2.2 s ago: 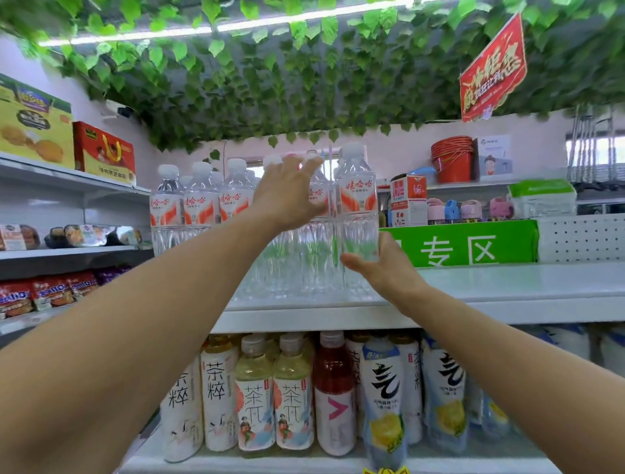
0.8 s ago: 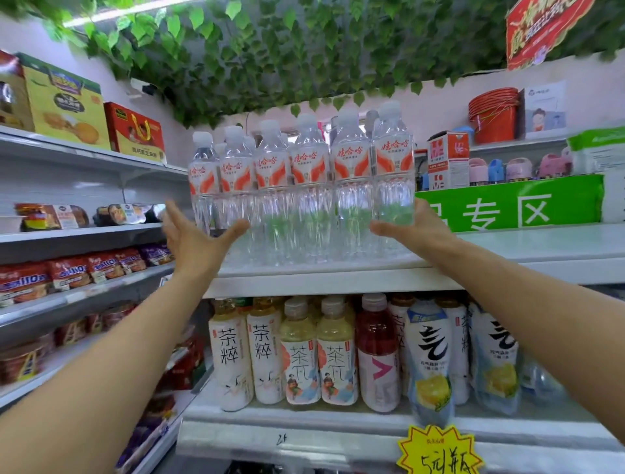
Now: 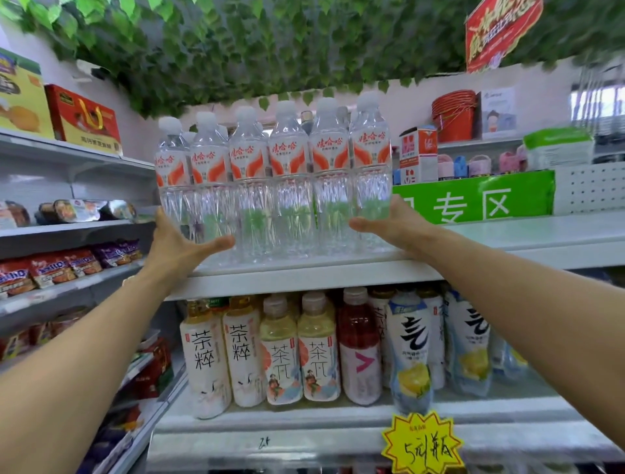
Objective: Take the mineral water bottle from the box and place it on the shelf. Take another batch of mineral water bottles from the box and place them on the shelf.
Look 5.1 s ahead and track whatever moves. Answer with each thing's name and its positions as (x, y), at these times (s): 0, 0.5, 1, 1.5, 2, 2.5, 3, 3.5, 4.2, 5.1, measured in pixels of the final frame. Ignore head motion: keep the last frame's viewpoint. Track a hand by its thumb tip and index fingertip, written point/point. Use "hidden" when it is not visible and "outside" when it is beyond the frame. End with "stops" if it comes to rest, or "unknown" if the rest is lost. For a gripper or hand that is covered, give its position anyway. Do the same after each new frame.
left hand: (234, 239)/(163, 204) (243, 285)/(225, 252) outside outside unknown
right hand: (346, 219)/(386, 195) (357, 268)/(362, 233) outside outside unknown

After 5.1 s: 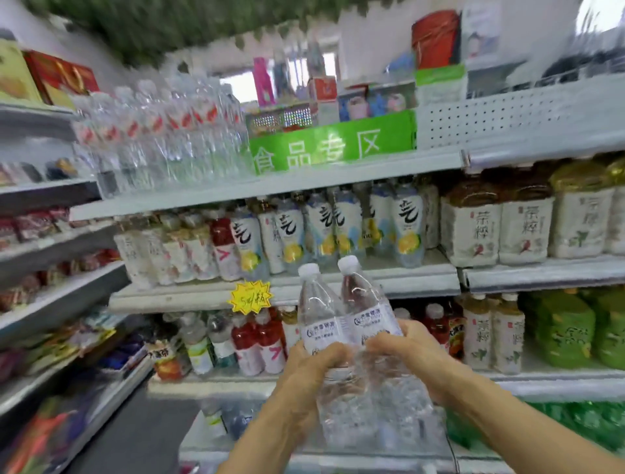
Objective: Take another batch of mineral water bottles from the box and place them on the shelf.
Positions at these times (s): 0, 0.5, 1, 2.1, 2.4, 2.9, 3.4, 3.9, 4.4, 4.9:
clear water bottle with white label: (379, 342) (297, 191) (248, 123) (252, 128) (253, 131) hidden hidden hidden hidden hidden
clear water bottle with white label: (330, 352) (255, 210) (215, 182) (213, 175) (212, 176) (229, 146) (242, 128) (242, 129) (244, 131) (238, 129)
left hand: (360, 367)/(354, 345) (276, 209)/(271, 200) (225, 176)/(216, 169) (221, 166)/(218, 164) (221, 166)/(216, 163) (240, 140)/(227, 134) (214, 104)/(203, 74) (217, 113)/(205, 76) (217, 114)/(205, 76) (239, 196)/(234, 174)
right hand: (363, 349)/(360, 346) (280, 194)/(283, 189) (228, 131)/(246, 123) (238, 158)/(258, 148) (241, 153)/(265, 144) (197, 105)/(206, 114) (204, 91)/(241, 88) (228, 154)/(258, 137) (232, 156)/(259, 139) (264, 188)/(271, 169)

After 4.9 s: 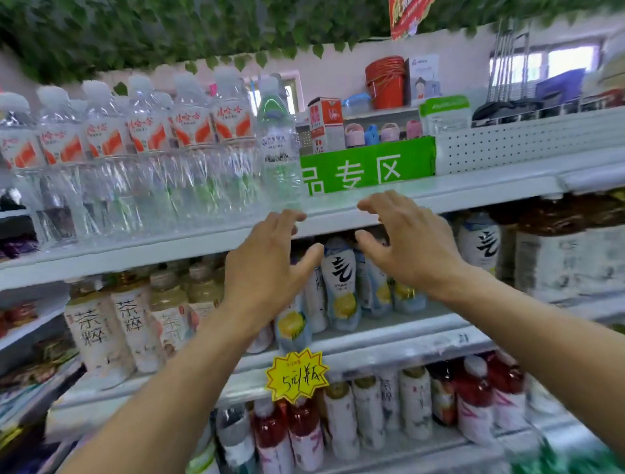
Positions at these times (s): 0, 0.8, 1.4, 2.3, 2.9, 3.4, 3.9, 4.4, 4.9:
clear water bottle with white label: hidden hidden outside outside outside (490, 377) (365, 127) (328, 140) (317, 146)
clear water bottle with white label: hidden hidden outside outside outside (417, 417) (301, 231) (293, 194) (292, 196)
left hand: (323, 242)/(306, 210) outside outside outside outside (457, 408)/(431, 377) (334, 195)/(297, 207) (317, 167)/(293, 173) (313, 167)/(292, 172)
right hand: (357, 227)/(359, 200) outside outside outside outside (487, 394)/(452, 374) (345, 143)/(341, 148) (309, 157)/(314, 153) (304, 175)/(318, 166)

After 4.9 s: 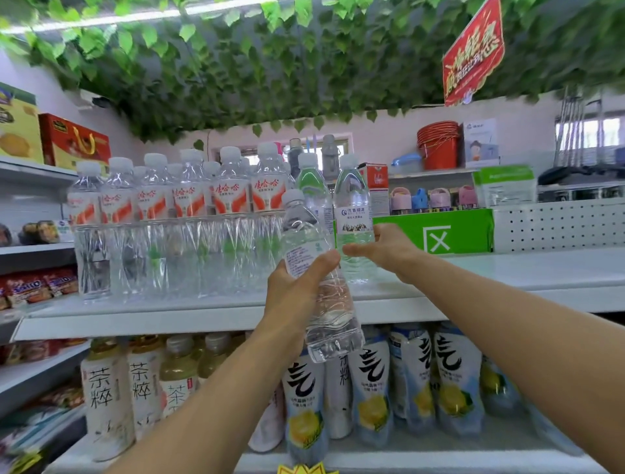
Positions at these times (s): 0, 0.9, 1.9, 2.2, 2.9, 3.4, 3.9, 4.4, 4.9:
clear water bottle with white label: (353, 219) (351, 194) hidden hidden hidden hidden hidden hidden hidden
clear water bottle with white label: (318, 276) (370, 274) (360, 220) (360, 219) (355, 220) (354, 219) (353, 219) (362, 221) (362, 221)
left hand: (342, 251)/(322, 250) (404, 263)/(410, 269) (330, 232)/(313, 198) (330, 206)/(321, 158) (327, 214)/(323, 165) (327, 218)/(322, 164) (326, 222)/(321, 166) (391, 353)/(374, 296) outside
right hand: (336, 250)/(354, 239) (351, 171)/(344, 196) (332, 146)/(355, 150) (343, 239)/(367, 219) (340, 249)/(368, 227) (350, 215)/(371, 214) (340, 271)/(360, 232) (449, 342)/(448, 297) outside

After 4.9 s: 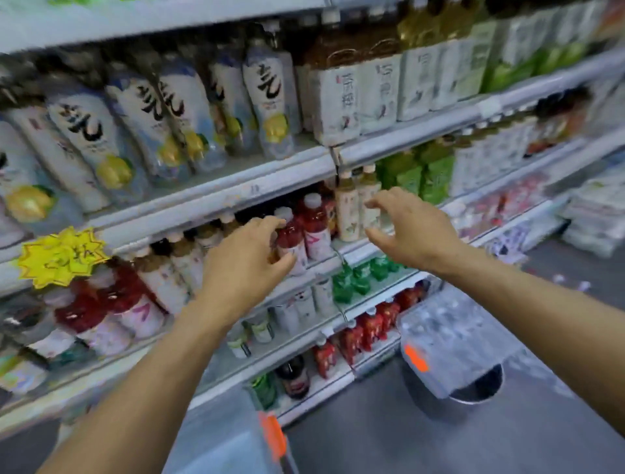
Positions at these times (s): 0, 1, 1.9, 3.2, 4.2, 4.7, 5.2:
clear water bottle with white label: hidden (455, 332) (459, 342) (267, 240) outside outside outside
clear water bottle with white label: hidden (435, 339) (437, 340) (191, 272) outside outside outside
left hand: (297, 248)/(286, 216) (447, 342)/(418, 328) (444, 336)/(432, 329) (226, 272)/(197, 227) outside outside outside
right hand: (366, 226)/(368, 201) (468, 336)/(468, 332) (459, 345)/(456, 346) (236, 271)/(239, 242) outside outside outside

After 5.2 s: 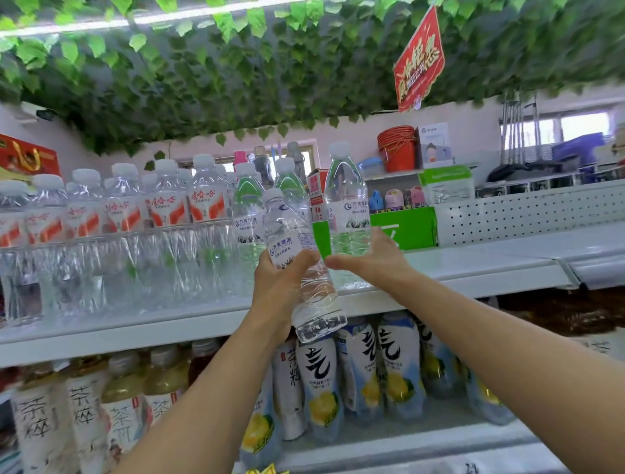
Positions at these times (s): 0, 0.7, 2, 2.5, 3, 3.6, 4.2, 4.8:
clear water bottle with white label: (350, 217) (335, 217) hidden hidden hidden hidden hidden hidden
clear water bottle with white label: (301, 266) (296, 264) (343, 202) (335, 219) (334, 219) (335, 220) (335, 219) (360, 223)
left hand: (318, 253)/(300, 242) (314, 254)/(297, 245) (316, 163)/(300, 146) (308, 192)/(296, 158) (309, 192)/(297, 159) (307, 192)/(297, 161) (301, 193)/(294, 159) (354, 279)/(338, 246)
right hand: (322, 257)/(363, 225) (322, 255)/(349, 239) (326, 252)/(334, 229) (325, 260)/(341, 233) (321, 258)/(346, 229) (355, 191)/(324, 221) (324, 249)/(340, 228) (397, 276)/(399, 240)

